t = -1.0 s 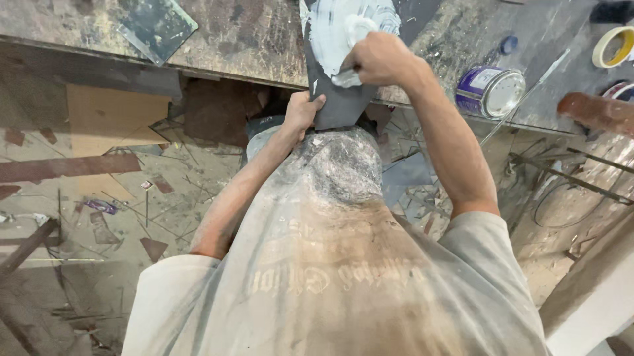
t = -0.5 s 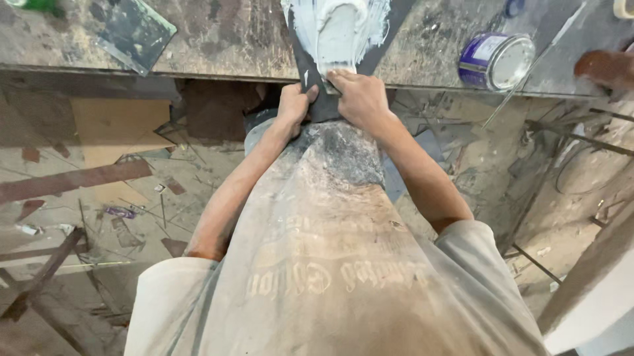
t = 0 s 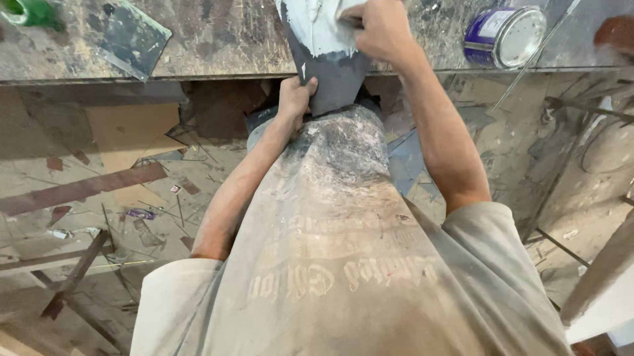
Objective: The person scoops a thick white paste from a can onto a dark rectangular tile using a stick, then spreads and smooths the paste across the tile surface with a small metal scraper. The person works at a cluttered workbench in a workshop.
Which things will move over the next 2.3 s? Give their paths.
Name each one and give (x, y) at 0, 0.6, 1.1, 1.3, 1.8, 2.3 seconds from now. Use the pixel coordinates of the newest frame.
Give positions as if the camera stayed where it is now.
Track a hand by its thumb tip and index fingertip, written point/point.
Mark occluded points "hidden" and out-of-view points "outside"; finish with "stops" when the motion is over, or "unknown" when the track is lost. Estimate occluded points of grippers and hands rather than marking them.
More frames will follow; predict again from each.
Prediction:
small metal scraper: (349, 22) (335, 67) (335, 57) (336, 54) (341, 73) (347, 19)
right hand: (349, 27)/(351, 24) (346, 84)/(329, 62) unknown

